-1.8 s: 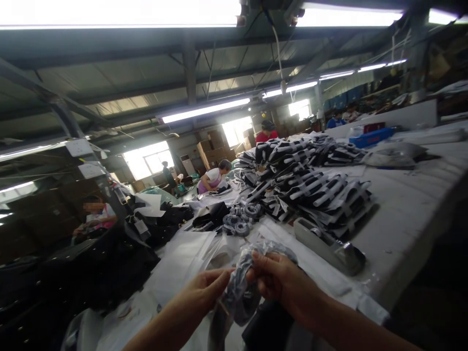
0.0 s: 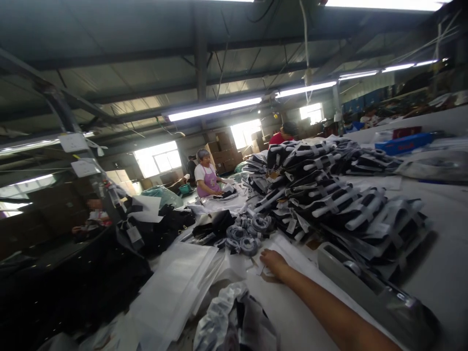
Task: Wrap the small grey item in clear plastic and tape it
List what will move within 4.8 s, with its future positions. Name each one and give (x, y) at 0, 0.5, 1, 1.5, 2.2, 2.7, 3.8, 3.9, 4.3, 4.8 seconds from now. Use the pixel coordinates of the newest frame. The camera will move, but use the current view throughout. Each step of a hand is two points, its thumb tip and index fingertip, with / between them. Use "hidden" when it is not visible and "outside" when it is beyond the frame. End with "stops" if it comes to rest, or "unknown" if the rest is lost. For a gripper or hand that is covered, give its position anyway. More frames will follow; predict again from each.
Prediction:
brown cardboard strip: (266, 270) (254, 253) outside hidden hidden outside hidden hidden hidden hidden
right hand: (257, 262)/(257, 256) (257, 258)/(257, 257) outside outside outside outside outside outside outside outside

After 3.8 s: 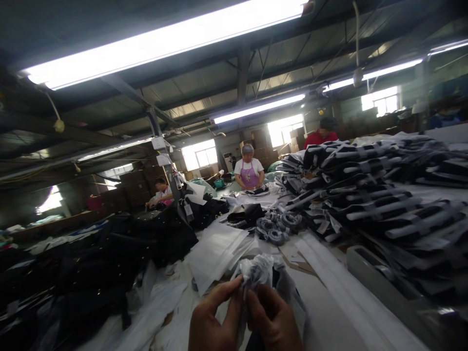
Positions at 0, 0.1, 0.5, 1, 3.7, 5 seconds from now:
black bag with plastic-wrapped handles: (267, 297) (267, 298) (269, 300) (271, 298) (267, 301) (277, 298)
small grey coiled strap: (245, 297) (245, 298) (246, 296) (241, 291) (247, 287) (255, 299)
left hand: (246, 290)/(243, 281) (244, 289)/(244, 280) (241, 299)/(241, 286) (233, 314)/(239, 288) (250, 291)/(246, 287) unknown
right hand: (246, 290)/(243, 299) (246, 289)/(244, 299) (243, 293)/(245, 305) (242, 294)/(239, 298) (325, 314)/(325, 333) (269, 296)/(269, 323)

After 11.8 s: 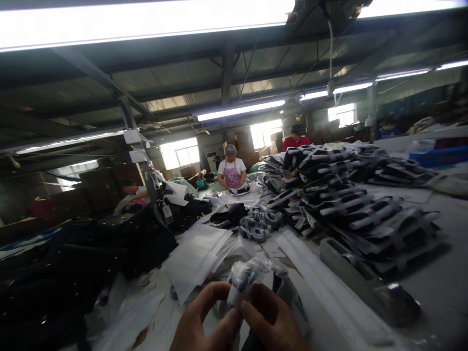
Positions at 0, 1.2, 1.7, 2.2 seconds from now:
black bag with plastic-wrapped handles: (265, 300) hidden hidden (259, 308)
right hand: (239, 299)/(233, 290) (377, 269)/(379, 274) (391, 286)/(402, 297) (404, 301)/(413, 313)

